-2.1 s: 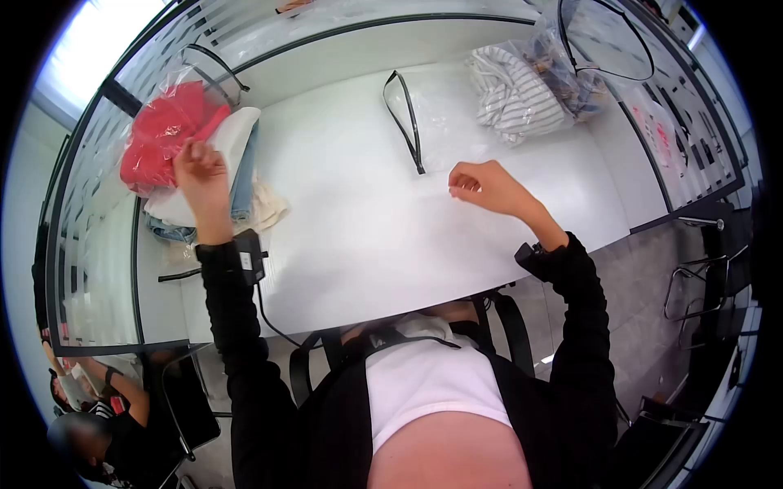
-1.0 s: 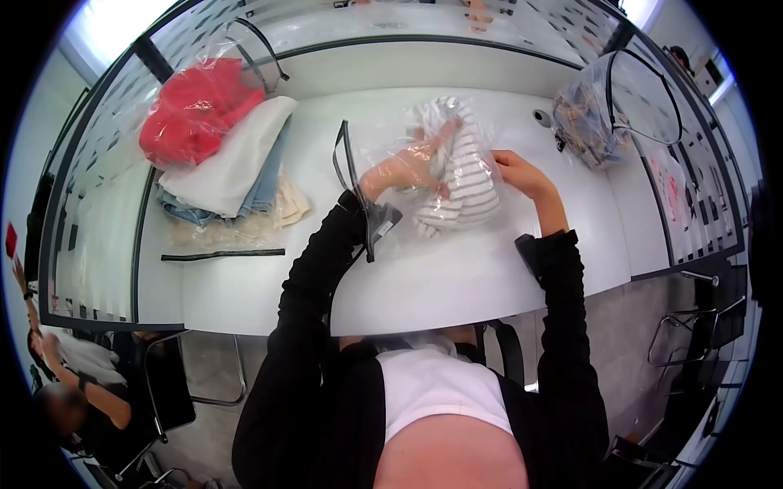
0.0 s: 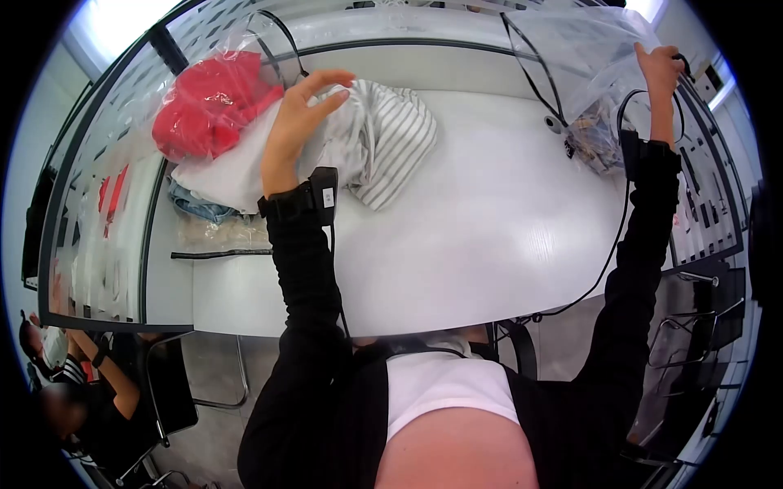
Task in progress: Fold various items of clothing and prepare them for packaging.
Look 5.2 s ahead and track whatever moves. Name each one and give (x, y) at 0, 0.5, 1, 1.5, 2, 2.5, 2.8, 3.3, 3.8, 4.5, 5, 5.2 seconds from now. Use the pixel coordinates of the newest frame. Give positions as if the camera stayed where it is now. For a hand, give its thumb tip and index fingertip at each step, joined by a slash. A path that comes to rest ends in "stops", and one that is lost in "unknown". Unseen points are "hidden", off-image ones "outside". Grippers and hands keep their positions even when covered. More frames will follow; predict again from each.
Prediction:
white striped zip hoodie: (373, 141) (375, 140) (387, 138) (432, 169) (422, 159) (463, 161) (463, 161) (463, 161) (463, 161) (420, 180) (443, 166) (454, 187)
clear plastic bag with black zipper: (581, 61) (548, 79) (548, 79) (548, 79) (529, 71) (386, 43) (482, 107) (472, 185) (35, 189) hidden hidden hidden
left hand: (347, 97)/(350, 80) (331, 125)/(312, 100) (344, 136)/(327, 127) (425, 158)/(417, 150) (391, 141)/(368, 96) (379, 96)/(365, 76) (472, 171)/(452, 128) (436, 215)/(462, 176) (203, 81)/(221, 62) (335, 126)/(340, 121) (340, 162)/(342, 143) (311, 147)/(311, 129)
right hand: (638, 41)/(668, 47) (432, 156)/(429, 144) (403, 142)/(398, 137) (424, 149)/(417, 128) (530, 75)/(556, 60) (513, 103)/(478, 69) (466, 92)/(459, 84) (482, 155)/(468, 140) (478, 189)/(469, 190) (412, 184)/(414, 177) (608, 160)/(604, 158) (583, 238)/(580, 237)

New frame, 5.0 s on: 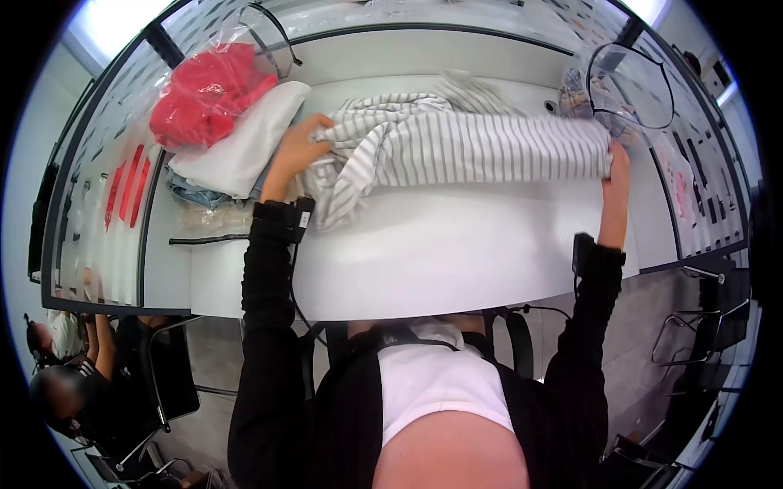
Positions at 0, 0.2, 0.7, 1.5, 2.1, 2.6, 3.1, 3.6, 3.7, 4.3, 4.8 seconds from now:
white striped zip hoodie: (428, 147) (434, 166) (436, 182) (449, 235) (450, 232) (446, 176) (458, 194) (452, 201) (451, 202) (445, 179) (449, 204)
left hand: (330, 146)/(332, 128) (299, 132)/(299, 115) (342, 191)/(352, 155) (352, 181)/(372, 168) (331, 141)/(337, 132) (335, 70)/(347, 70) (361, 151)/(366, 129) (378, 225)/(380, 159) (370, 212)/(375, 147) (355, 144)/(377, 96) (390, 129)/(401, 116)
right hand: (610, 145)/(606, 142) (583, 225)/(579, 224) (466, 154)/(462, 130) (510, 277)/(513, 267) (463, 219)/(448, 197) (505, 92)/(486, 79) (508, 124)/(493, 117) (468, 205)/(462, 156) (468, 194)/(470, 143) (471, 134)/(483, 100) (466, 131)/(481, 104)

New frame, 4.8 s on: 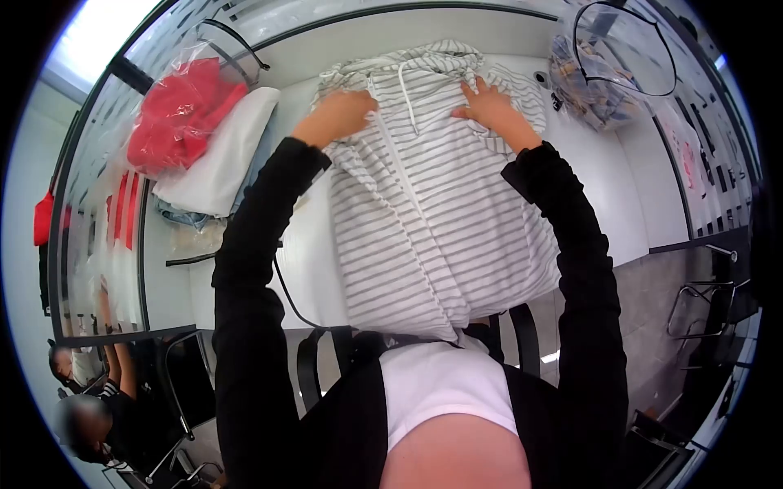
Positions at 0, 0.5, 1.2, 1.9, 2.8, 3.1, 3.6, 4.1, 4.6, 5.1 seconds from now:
white striped zip hoodie: (434, 196) (427, 190) (403, 175) (402, 175) (416, 190) (393, 199) (388, 199) (388, 199) (396, 198) (421, 202)
left hand: (365, 123)/(375, 109) (307, 223)/(320, 221) (177, 162)/(168, 135) (214, 118)/(210, 90) (226, 177)/(219, 163) (205, 300)/(194, 295) (288, 244)/(288, 228) (318, 204)/(315, 188) (351, 180)/(359, 159) (459, 154)/(487, 112)
right hand: (449, 114)/(463, 83) (453, 113)/(465, 86) (469, 124)/(470, 99) (499, 286)/(490, 236) (550, 287)/(551, 280) (590, 295)/(598, 292) (553, 172)/(555, 153) (617, 114)/(616, 111) (592, 125)/(586, 115) (669, 159)/(674, 147)

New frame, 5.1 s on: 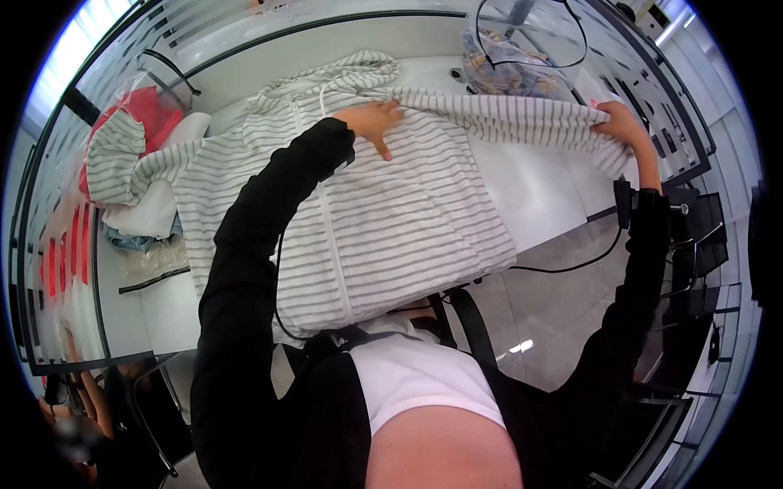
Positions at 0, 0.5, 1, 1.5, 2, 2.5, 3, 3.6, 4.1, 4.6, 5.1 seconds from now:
white striped zip hoodie: (349, 208) (348, 210) (314, 222) (328, 205) (324, 193) (323, 197) (313, 201) (338, 201) (337, 193) (344, 188) (341, 178)
left hand: (383, 159)/(405, 116) (381, 152)/(394, 110) (260, 136)/(269, 120) (251, 199)/(238, 187) (212, 139)/(208, 137) (145, 151)/(137, 117) (143, 8)/(154, 2) (263, 147)/(267, 118) (239, 119)/(232, 122) (289, 89)/(294, 78) (285, 65)/(291, 54)
right hand: (594, 125)/(598, 113) (592, 63)/(589, 73) (300, 14)/(274, 17) (380, 96)/(372, 88) (399, 80)/(406, 79) (409, 80)/(408, 75) (388, 71)/(383, 81) (421, 126)/(421, 95) (419, 84)/(436, 85) (378, 67)/(386, 51) (387, 27)/(391, 17)

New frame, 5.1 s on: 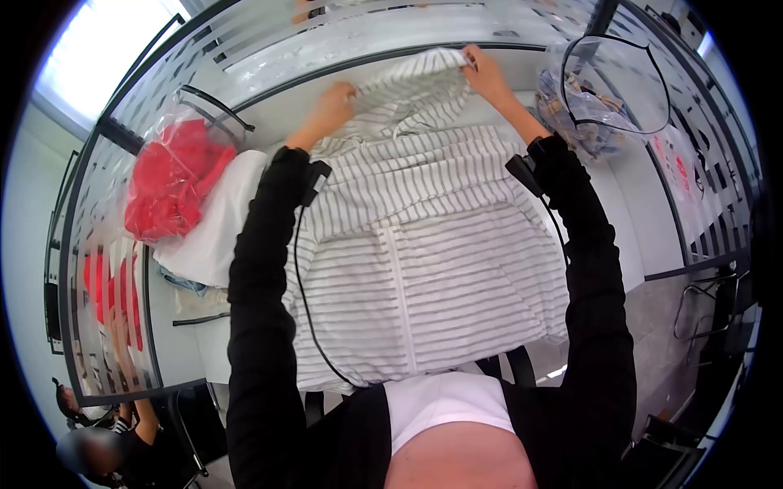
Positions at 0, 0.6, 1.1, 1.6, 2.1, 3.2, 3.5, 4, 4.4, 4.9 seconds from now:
white striped zip hoodie: (410, 232) (409, 268) (406, 261) (382, 186) (396, 202) (410, 212) (462, 212) (477, 203) (462, 229) (444, 252)
left hand: (348, 105)/(354, 91) (301, 195)/(301, 179) (324, 193)/(331, 163) (281, 94)/(283, 70) (313, 286)/(305, 264) (280, 212)/(271, 182) (512, 189)/(509, 120) (402, 202)/(373, 187) (420, 246)/(418, 229) (417, 259)/(417, 238)
right hand: (459, 66)/(463, 54) (487, 166)/(482, 148) (439, 163)/(428, 139) (466, 59)/(459, 44) (504, 194)/(488, 186) (463, 252)/(447, 213) (518, 243)/(515, 212) (547, 214)/(560, 203) (506, 237)/(503, 216) (470, 224)/(464, 191)

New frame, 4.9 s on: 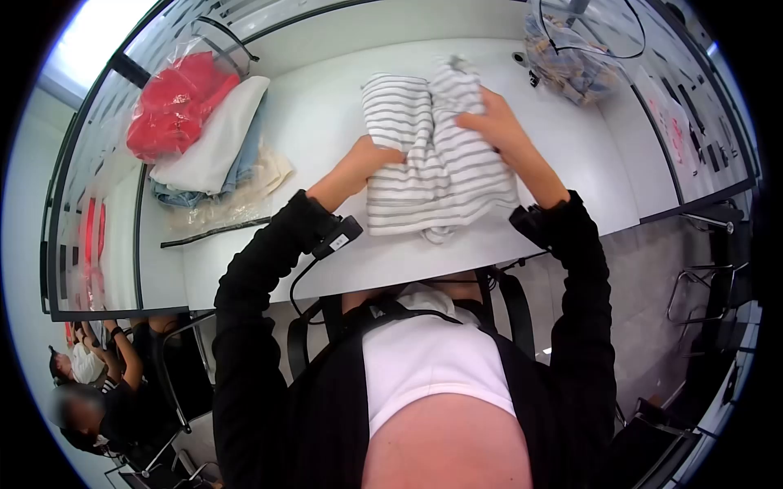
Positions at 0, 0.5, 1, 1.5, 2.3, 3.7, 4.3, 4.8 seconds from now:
white striped zip hoodie: (434, 156) (409, 176) (440, 186) hidden hidden hidden hidden hidden
blue and yellow plaid shirt: (570, 68) (570, 68) (570, 68) (570, 68) (554, 59) (405, 113) (353, 160) (348, 149)
clear plastic bag with black zipper: (579, 45) (579, 45) (579, 45) (579, 45) (570, 67) (302, 26) (544, 26) (557, 25)
left hand: (406, 155)/(408, 143) (395, 151)/(413, 158) (429, 178)/(439, 180) (115, 131)/(118, 101) (275, 99)/(283, 95) (246, 65)/(258, 50) (371, 116)/(383, 91) (370, 213)/(379, 178)
right hand: (458, 120)/(452, 93) (386, 178)/(373, 127) (508, 114)/(498, 106) (503, 148)/(496, 148) (540, 77)/(539, 41) (481, 166)/(474, 141) (568, 45)/(557, 19) (452, 89)/(421, 54)

